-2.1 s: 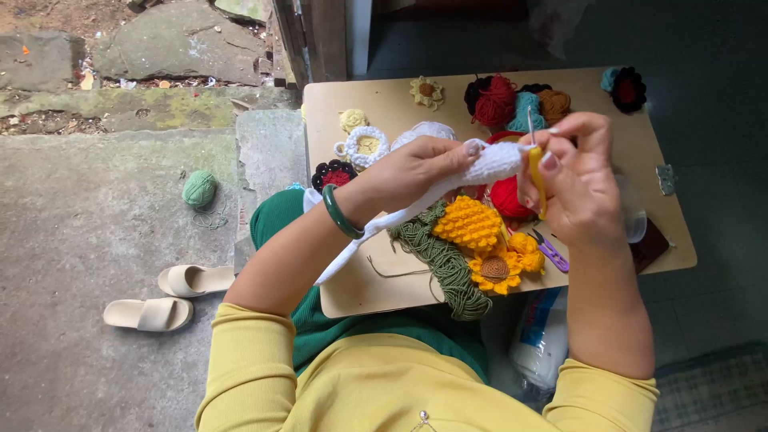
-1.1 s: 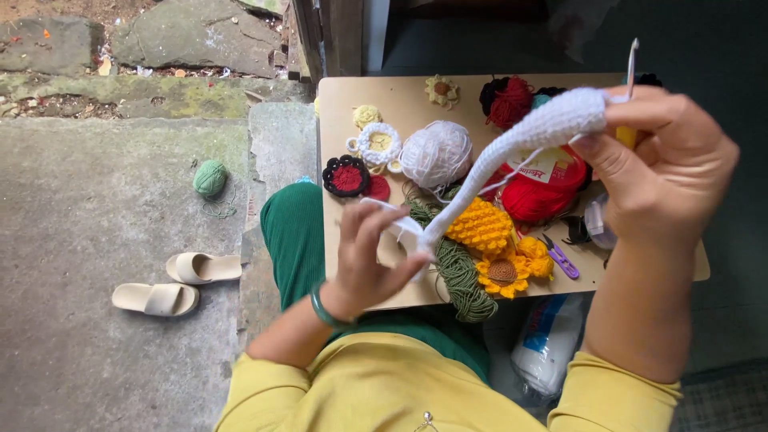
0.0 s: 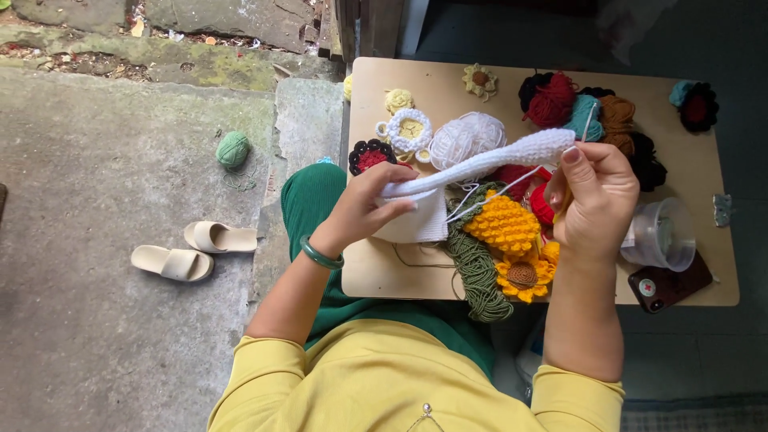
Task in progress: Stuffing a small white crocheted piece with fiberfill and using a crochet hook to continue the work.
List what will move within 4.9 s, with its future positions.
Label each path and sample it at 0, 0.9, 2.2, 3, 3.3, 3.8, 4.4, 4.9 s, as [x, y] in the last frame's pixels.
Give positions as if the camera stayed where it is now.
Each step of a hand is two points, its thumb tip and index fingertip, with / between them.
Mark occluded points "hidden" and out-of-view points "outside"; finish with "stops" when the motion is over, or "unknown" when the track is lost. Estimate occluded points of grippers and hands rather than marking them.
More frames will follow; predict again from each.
white crocheted piece: [468, 170] [504, 161] [455, 206] [488, 208] [496, 206] [467, 232] [461, 272] [461, 279]
yellow-handled crochet hook: [582, 144] [580, 153] [500, 172] [519, 160] [526, 155] hidden hidden hidden
plastic bag of fiberfill: [532, 366] [532, 366] [532, 366] [532, 366] [532, 366] [557, 363] [653, 326] [667, 353]
left hand: [415, 205]/[413, 179] [503, 167]/[527, 143] [485, 215]/[497, 181] [515, 195]/[542, 175] [516, 194]/[532, 164] [529, 270]/[547, 240] [568, 357]/[577, 295] [568, 357]/[600, 310]
right hand: [569, 149]/[570, 155] [539, 169]/[549, 147] [497, 183]/[497, 173] [699, 384]/[707, 379] [633, 352]/[634, 341] [584, 330]/[590, 334] [651, 366]/[645, 377] outside

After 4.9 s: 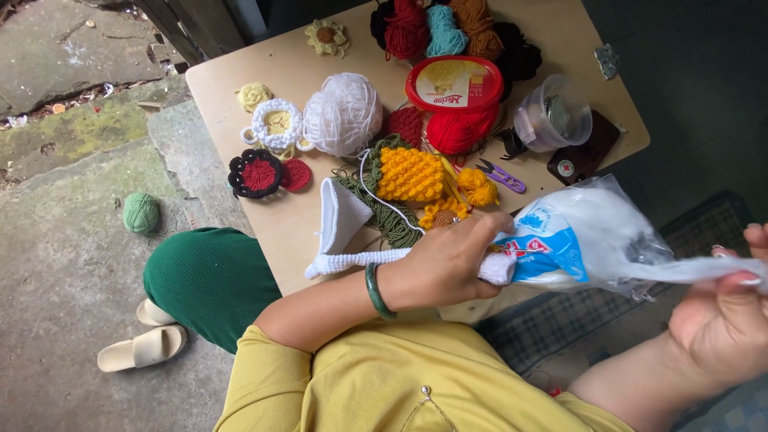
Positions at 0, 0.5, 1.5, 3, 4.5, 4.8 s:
white crocheted piece: [372, 257] [368, 254] [349, 192] [339, 199] [348, 209] [349, 210]
yellow-handled crochet hook: hidden hidden [406, 136] [377, 124] [396, 142] [399, 149]
plastic bag of fiberfill: [576, 240] [577, 241] [500, 256] stops
white fiberfill tuft: [714, 269] [710, 326] [582, 190] [458, 144] stops
small white fiberfill tuft: hidden hidden hidden [398, 168] [431, 159] [399, 164]
left hand: [498, 282]/[508, 226] [499, 288]/[507, 221] [419, 195]/[406, 152] [395, 172]/[387, 157] [383, 173]/[393, 149] [385, 173]/[400, 168]
right hand: [741, 269]/[767, 242] [661, 312]/[716, 252] [566, 207]/[611, 179] [381, 195]/[407, 171] [429, 161]/[428, 152] [406, 166]/[418, 159]

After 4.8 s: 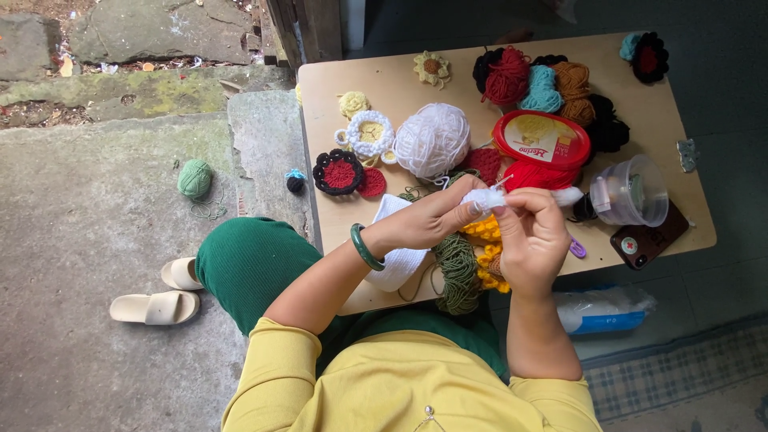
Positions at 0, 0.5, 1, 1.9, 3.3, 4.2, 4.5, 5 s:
yellow-handled crochet hook: [498, 185] [499, 185] [493, 182] [482, 178] hidden hidden hidden hidden
white fiberfill tuft: [568, 196] [568, 196] [568, 196] [565, 192] [500, 199] [475, 207] hidden hidden
left hand: [482, 203]/[489, 202] [475, 188]/[481, 211] [480, 189]/[485, 222] [465, 195]/[473, 195] [473, 191]/[473, 208] [464, 180]/[473, 218] [469, 190]/[469, 218] [469, 184]/[469, 212]
right hand: [499, 202]/[511, 198] [484, 212]/[489, 198] [454, 229]/[478, 211] [577, 202]/[585, 193] [512, 208]/[506, 204] [476, 226]/[479, 213] [468, 223]/[472, 217] [456, 229]/[476, 211]

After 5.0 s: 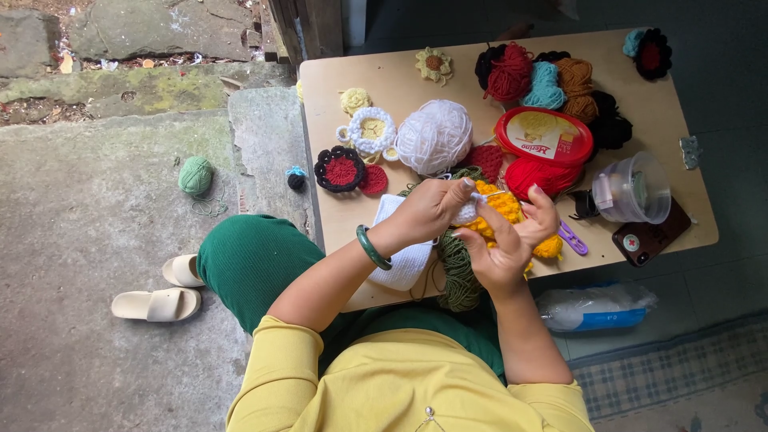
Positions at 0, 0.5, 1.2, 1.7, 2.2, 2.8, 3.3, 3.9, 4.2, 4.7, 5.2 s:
white crocheted piece: [434, 234] [435, 233] [451, 227] [449, 217] [447, 221] [442, 225] [419, 219] [387, 212] [385, 218] [406, 236] [427, 233]
yellow-handled crochet hook: hidden hidden [499, 184] [500, 179] hidden hidden [473, 160] hidden hidden hidden [478, 171]
left hand: [471, 181]/[471, 209] [484, 193]/[484, 205] [477, 232]/[500, 167] [477, 217]/[499, 174] [466, 185]/[474, 224] [471, 188]/[478, 216] [462, 184]/[476, 176] [417, 152]/[427, 145] [416, 179]/[440, 166] [439, 183]/[450, 209] [474, 217]/[476, 182]
right hand: [459, 226]/[478, 207] [458, 231]/[497, 218] [487, 220]/[494, 199] [484, 211]/[519, 186] [471, 216]/[512, 208] [479, 220]/[500, 208] [451, 220]/[457, 177] [462, 206]/[458, 195] [546, 185]/[565, 167] [447, 223]/[464, 205] [428, 247]/[491, 216]

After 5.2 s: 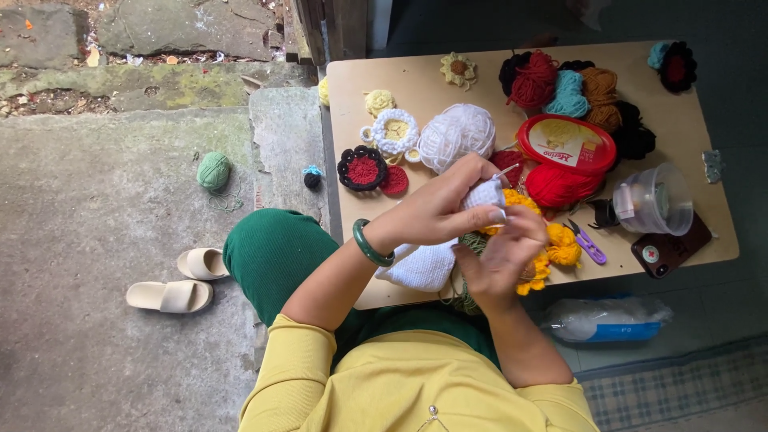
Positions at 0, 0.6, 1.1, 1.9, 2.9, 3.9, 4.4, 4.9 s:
white crocheted piece: [450, 230] [589, 149] [463, 175] [389, 219] [390, 216] [444, 208] [456, 205] [451, 227]
yellow-handled crochet hook: [504, 172] [613, 72] [525, 82] [456, 93] [499, 151] [508, 157] hidden hidden
left hand: [499, 216]/[501, 182] [637, 192]/[616, 75] [550, 137]/[512, 87] [453, 132]/[468, 80] [475, 166]/[476, 151] [505, 121]/[497, 124] [526, 104]/[515, 110] [533, 88]/[518, 92]
right hand: [449, 245]/[514, 217] [411, 252]/[420, 221] [442, 218]/[461, 187] [486, 252]/[492, 226] [492, 197]/[486, 179] [492, 187]/[492, 177] [504, 180]/[501, 172] [504, 180]/[473, 186]

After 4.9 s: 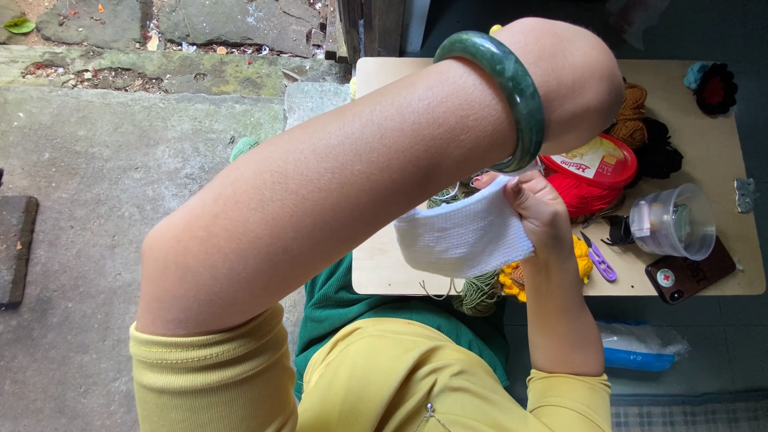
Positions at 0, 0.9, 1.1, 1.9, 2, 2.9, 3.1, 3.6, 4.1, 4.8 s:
white crocheted piece: [462, 228] [439, 268] [414, 252] [445, 221] [446, 226] [471, 229] [468, 253] [457, 265] [455, 263] [439, 226]
yellow-handled crochet hook: hidden [448, 161] [417, 154] [516, 235] [522, 237] [556, 258] [536, 258] [531, 243] [529, 234] [523, 242]
left hand: [562, 99]/[547, 103] [455, 179]/[477, 163] [436, 178]/[465, 137] [535, 233]/[531, 196] [522, 220]/[533, 201] [516, 247]/[512, 246] [501, 236]/[498, 239] [458, 233]/[461, 212] [469, 232]/[480, 225] [497, 241]/[510, 199]
right hand: [513, 181]/[484, 185] [509, 207]/[495, 202] [500, 196]/[492, 194] [500, 254]/[562, 228] [529, 251]/[551, 248] [526, 256]/[544, 232] [509, 253]/[525, 232] [507, 245]/[515, 226] [509, 233]/[515, 216] [530, 247]/[539, 226]

